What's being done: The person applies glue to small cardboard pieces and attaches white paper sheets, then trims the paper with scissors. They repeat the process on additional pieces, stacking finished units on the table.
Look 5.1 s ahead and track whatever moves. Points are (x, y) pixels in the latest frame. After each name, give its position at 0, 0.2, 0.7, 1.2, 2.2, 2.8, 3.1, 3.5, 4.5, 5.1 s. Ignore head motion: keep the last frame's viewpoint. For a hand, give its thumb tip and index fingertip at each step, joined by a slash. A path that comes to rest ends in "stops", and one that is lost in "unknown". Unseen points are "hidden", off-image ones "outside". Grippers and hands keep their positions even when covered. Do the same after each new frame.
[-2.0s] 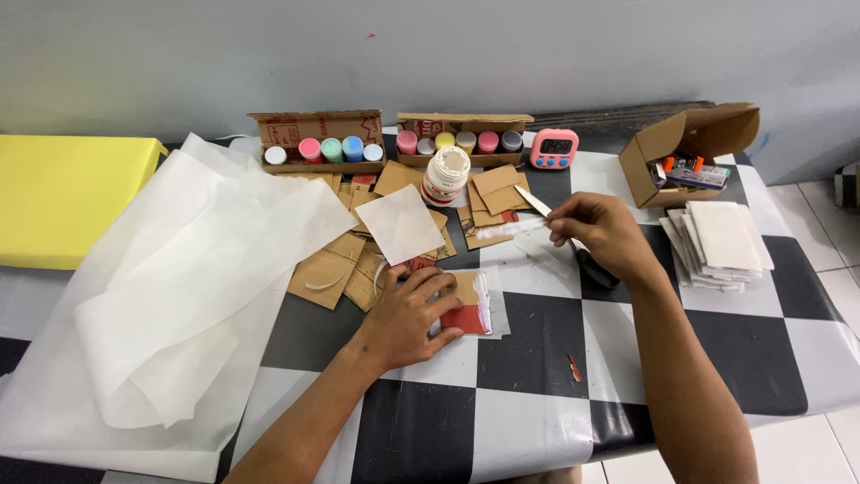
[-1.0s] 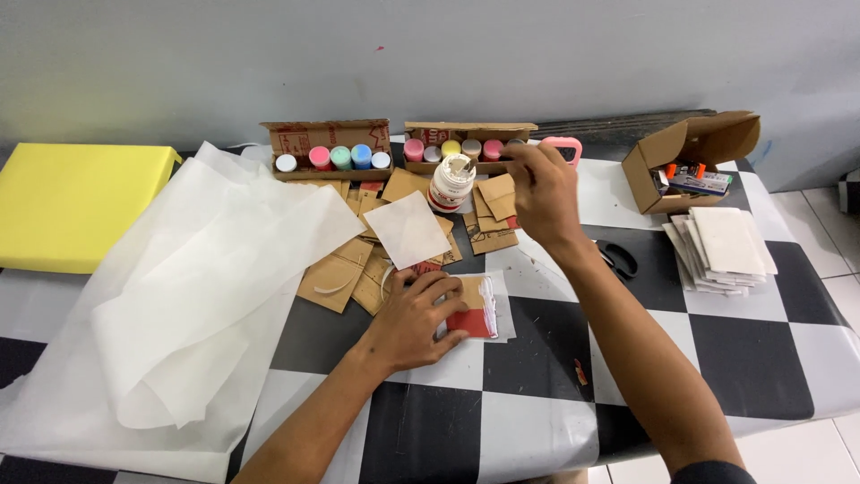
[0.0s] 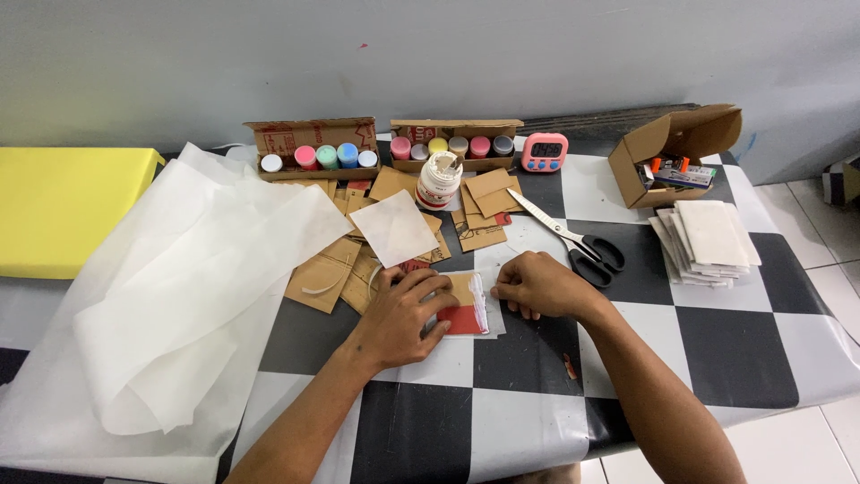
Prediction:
left hand: (449, 323)/(458, 303) (449, 323)/(457, 303) (450, 324)/(456, 304) (450, 324)/(453, 305) (448, 323)/(454, 291) (447, 330)/(473, 314) (447, 327)/(481, 310) (444, 331)/(473, 319) (431, 326)/(452, 300) (433, 302)/(446, 290)
right hand: (495, 293)/(500, 298) (497, 291)/(499, 299) (479, 292)/(482, 301) (484, 311)/(480, 301) (477, 335)/(476, 293) (475, 339)/(472, 286) (479, 337)/(469, 280) (479, 336)/(467, 276) (472, 324)/(481, 294) (497, 295)/(471, 287)

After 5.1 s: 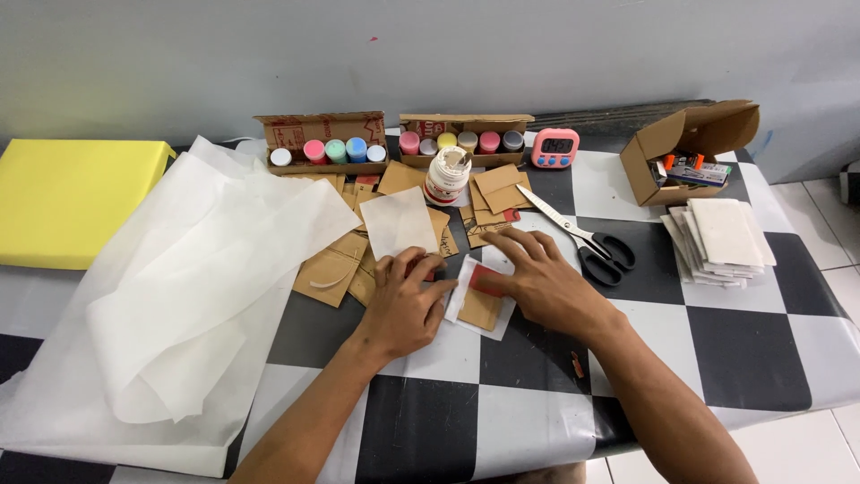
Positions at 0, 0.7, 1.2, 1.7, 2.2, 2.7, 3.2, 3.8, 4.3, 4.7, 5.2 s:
glue applicator stick: (462, 159) (462, 159) (462, 159) (462, 159) (462, 159) (462, 159) (457, 155) (462, 155) (470, 154) (474, 151) (480, 149)
left hand: (441, 297)/(454, 286) (454, 302)/(456, 294) (454, 306)/(455, 296) (461, 314)/(451, 300) (463, 310)/(464, 297) (457, 304)/(466, 300) stops
right hand: (505, 291)/(480, 283) (506, 293)/(503, 284) (507, 299)/(501, 285) (506, 301)/(497, 284) (507, 301)/(499, 285) (511, 223)/(506, 216) (464, 156)/(464, 150) (470, 153)/(468, 155) (489, 140)/(488, 148) (501, 138)/(502, 142) (512, 142)/(513, 144)

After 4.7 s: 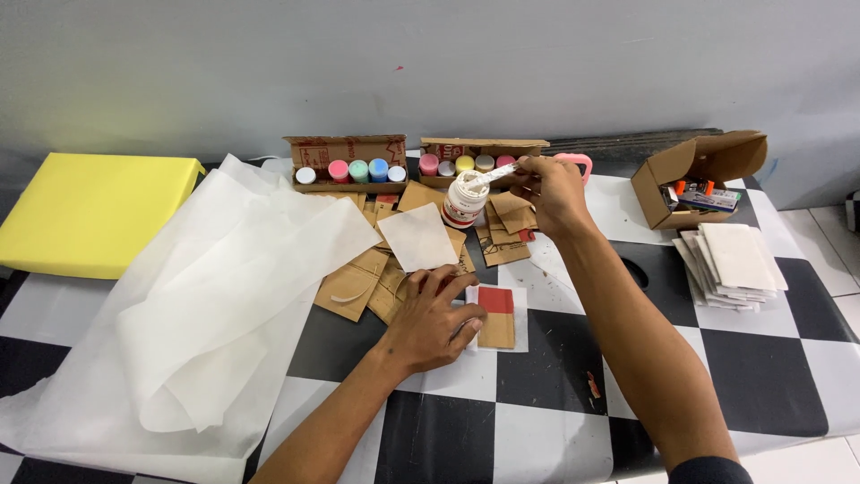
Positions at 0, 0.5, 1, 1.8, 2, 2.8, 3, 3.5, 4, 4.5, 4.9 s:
glue applicator stick: (493, 173) (499, 171) (509, 164) (550, 281) (535, 315) (533, 313) (533, 290) (539, 290) (530, 313) (535, 288) (536, 288)
right hand: (519, 162)/(520, 165) (530, 165)/(530, 167) (542, 169)/(539, 171) (588, 255)/(576, 259) (566, 295)/(555, 294) (559, 289)/(548, 288) (562, 272)/(552, 270) (570, 271)/(559, 269) (555, 290)/(544, 289) (565, 269)/(554, 267) (565, 270)/(555, 267)

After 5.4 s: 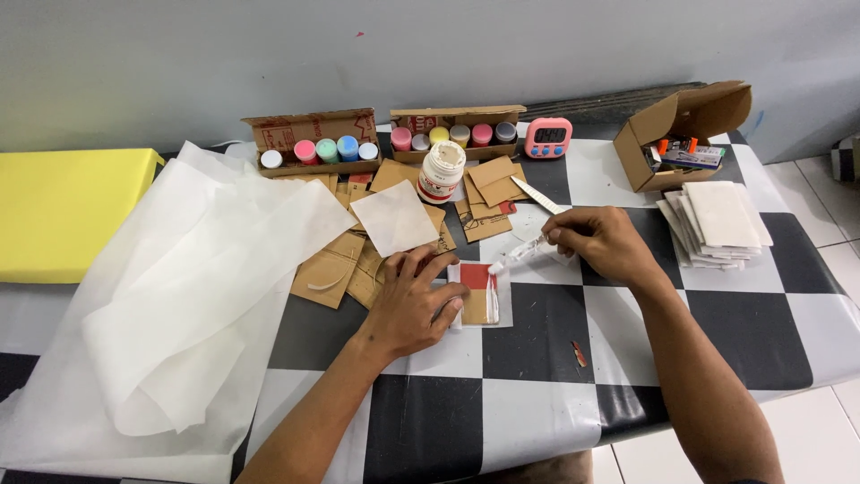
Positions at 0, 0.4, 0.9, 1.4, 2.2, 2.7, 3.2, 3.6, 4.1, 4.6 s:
right hand: (554, 235)/(542, 230) (555, 231)/(544, 229) (550, 240)/(541, 237) (552, 242)/(543, 243) (554, 261)/(548, 255) (555, 247)/(548, 245) (548, 243)/(542, 248) (553, 240)/(547, 242) (553, 240)/(546, 242) (554, 233)/(547, 233)

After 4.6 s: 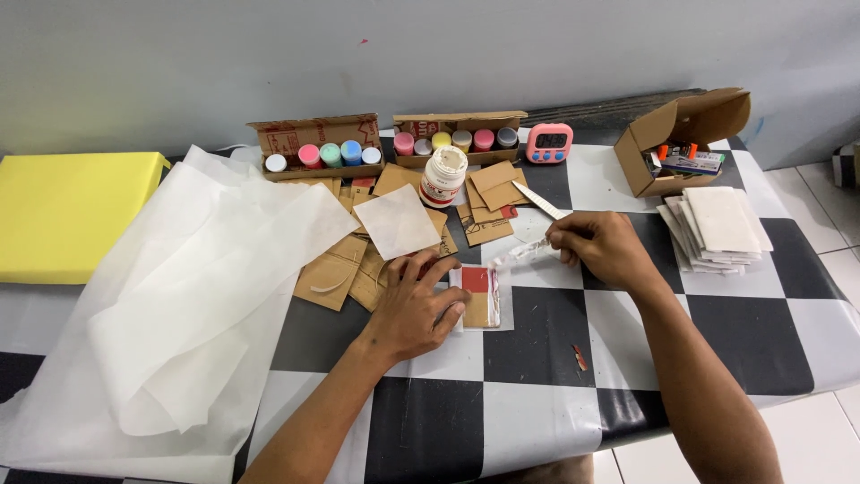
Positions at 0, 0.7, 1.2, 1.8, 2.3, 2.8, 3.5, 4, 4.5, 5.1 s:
glue applicator stick: (521, 253) (527, 250) (527, 193) (460, 161) stops
left hand: (460, 304)/(463, 302) (460, 305)/(466, 302) (460, 306)/(464, 302) (459, 306)/(465, 302) (460, 304)/(463, 302) (460, 300)/(465, 300) (460, 301)/(465, 301) (458, 301)/(466, 298) (462, 313)/(466, 300) (471, 319)/(458, 275)
right hand: (556, 238)/(548, 237) (566, 234)/(557, 236) (563, 187)/(569, 182) (476, 148)/(469, 142) (511, 272)/(523, 288) (508, 289)/(515, 299) (502, 289)/(498, 297) (496, 300)/(486, 286) (492, 312)/(493, 295) (496, 321)/(494, 293)

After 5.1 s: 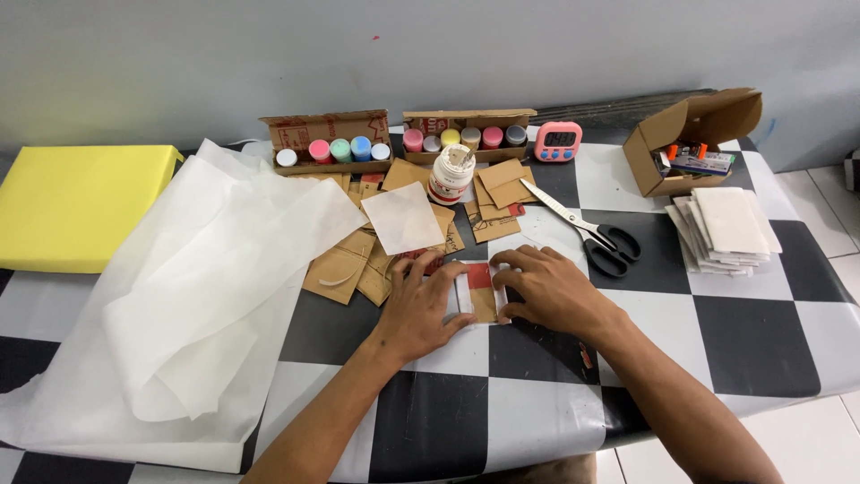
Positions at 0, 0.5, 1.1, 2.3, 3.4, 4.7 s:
red and brown cardboard piece with white paper backing: (482, 293) (482, 292) (481, 292) (480, 276) (731, 212) (729, 219)
left hand: (476, 315)/(464, 271) (477, 321)/(468, 264) (478, 319)/(461, 284) (428, 286)/(446, 263) (441, 278)/(442, 267) (365, 233)/(373, 223)
right hand: (501, 318)/(499, 290) (497, 320)/(499, 280) (497, 320)/(497, 284) (479, 298)/(490, 274) (776, 213)/(775, 232) (489, 262)/(482, 245)

